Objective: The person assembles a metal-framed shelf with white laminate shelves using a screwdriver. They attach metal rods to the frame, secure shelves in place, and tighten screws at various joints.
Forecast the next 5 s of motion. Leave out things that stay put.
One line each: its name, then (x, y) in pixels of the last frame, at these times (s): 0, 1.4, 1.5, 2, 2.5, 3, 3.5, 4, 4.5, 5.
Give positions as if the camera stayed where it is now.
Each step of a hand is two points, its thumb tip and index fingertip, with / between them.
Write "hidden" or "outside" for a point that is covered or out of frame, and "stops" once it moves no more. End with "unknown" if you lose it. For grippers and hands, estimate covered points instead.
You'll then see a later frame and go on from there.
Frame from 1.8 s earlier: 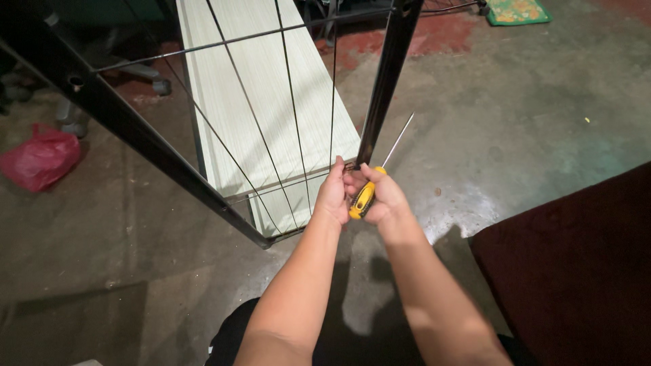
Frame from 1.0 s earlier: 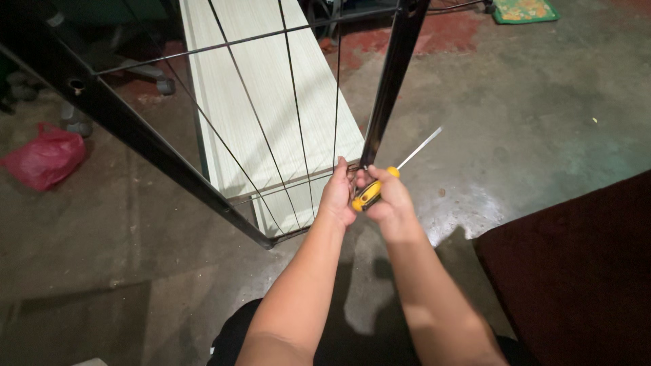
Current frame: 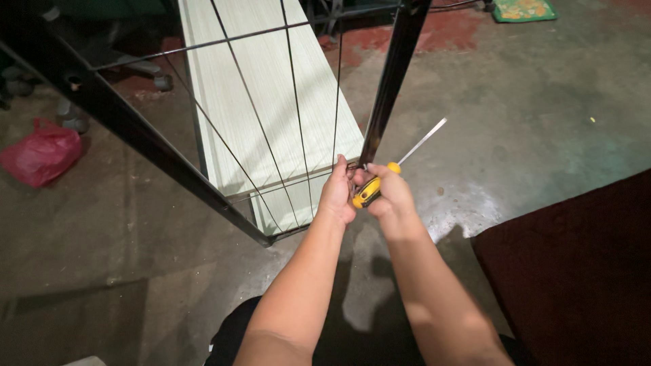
yellow and black screwdriver: (393, 169) (394, 170) (395, 170) (397, 170) (389, 168) (392, 169) (392, 181) (386, 182) (386, 184) (400, 170)
left hand: (341, 155)/(359, 165) (342, 157)/(362, 164) (342, 155)/(362, 165) (342, 155)/(362, 165) (341, 155)/(362, 163) (341, 155)/(363, 163) (342, 155)/(362, 163) (363, 174)/(365, 176) (363, 173)/(363, 174) (353, 167)/(353, 166)
right hand: (370, 166)/(366, 167) (371, 167)/(368, 168) (373, 166)/(368, 167) (373, 166)/(369, 168) (367, 169)/(371, 168) (367, 168)/(369, 167) (369, 186)/(374, 181) (363, 185)/(369, 181) (362, 189)/(370, 185) (380, 168)/(384, 163)

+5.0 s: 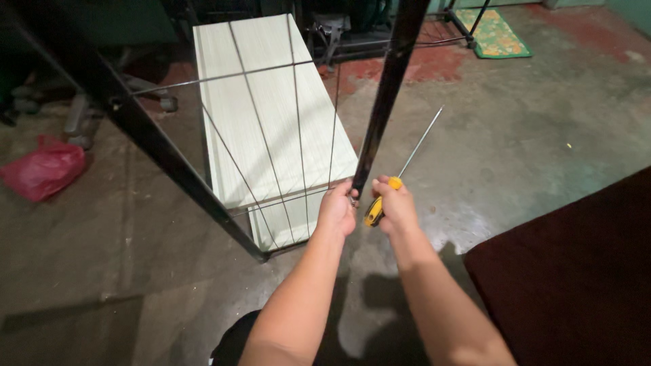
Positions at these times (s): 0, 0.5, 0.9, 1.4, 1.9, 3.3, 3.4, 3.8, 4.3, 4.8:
yellow and black screwdriver: (395, 183) (373, 165) (357, 166) (330, 160) (306, 182) (249, 220) (252, 224) (255, 221) (243, 231) (266, 215)
small bunch of metal screws: (353, 201) (322, 208) (300, 226) (279, 261) hidden hidden hidden (202, 284) outside outside
left hand: (349, 181)/(350, 180) (317, 186)/(321, 190) (293, 204)/(300, 209) (272, 239)/(278, 245) (256, 245)/(266, 252) (198, 254)/(207, 251) (201, 261)/(203, 256) (192, 279)/(177, 274) outside outside
right hand: (376, 181)/(379, 177) (356, 165)/(357, 164) (340, 167)/(340, 170) (315, 162)/(315, 165) (285, 190)/(286, 190) (228, 223)/(217, 236) (229, 225)/(217, 237) (241, 213)/(235, 221) (237, 219)/(224, 228) (257, 205)/(239, 214)

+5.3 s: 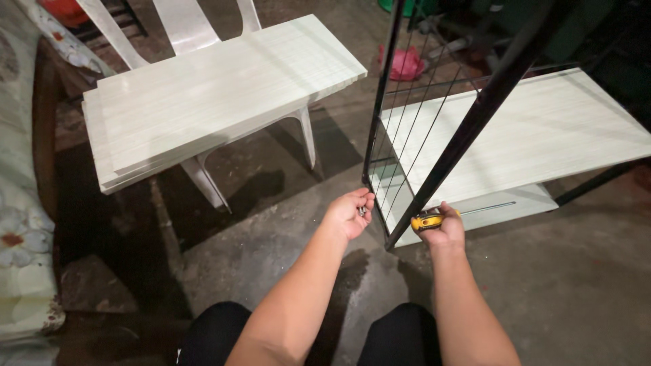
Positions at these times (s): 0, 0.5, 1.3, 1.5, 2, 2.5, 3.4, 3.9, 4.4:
yellow and black screwdriver: (448, 216) (448, 227) (332, 217) (301, 175) (200, 139) (116, 137) outside outside outside
small bunch of metal screws: (361, 210) (363, 217) (295, 190) (261, 169) (181, 165) hidden hidden hidden hidden
left hand: (364, 199)/(367, 190) (367, 206)/(368, 197) (291, 180)/(290, 169) (254, 160)/(252, 147) (168, 148)/(169, 140) (88, 160)/(82, 145) outside outside outside
right hand: (443, 204)/(438, 204) (446, 214)/(441, 213) (309, 216)/(313, 212) (274, 172)/(272, 168) (162, 146)/(164, 136) (68, 156)/(78, 149) outside outside outside

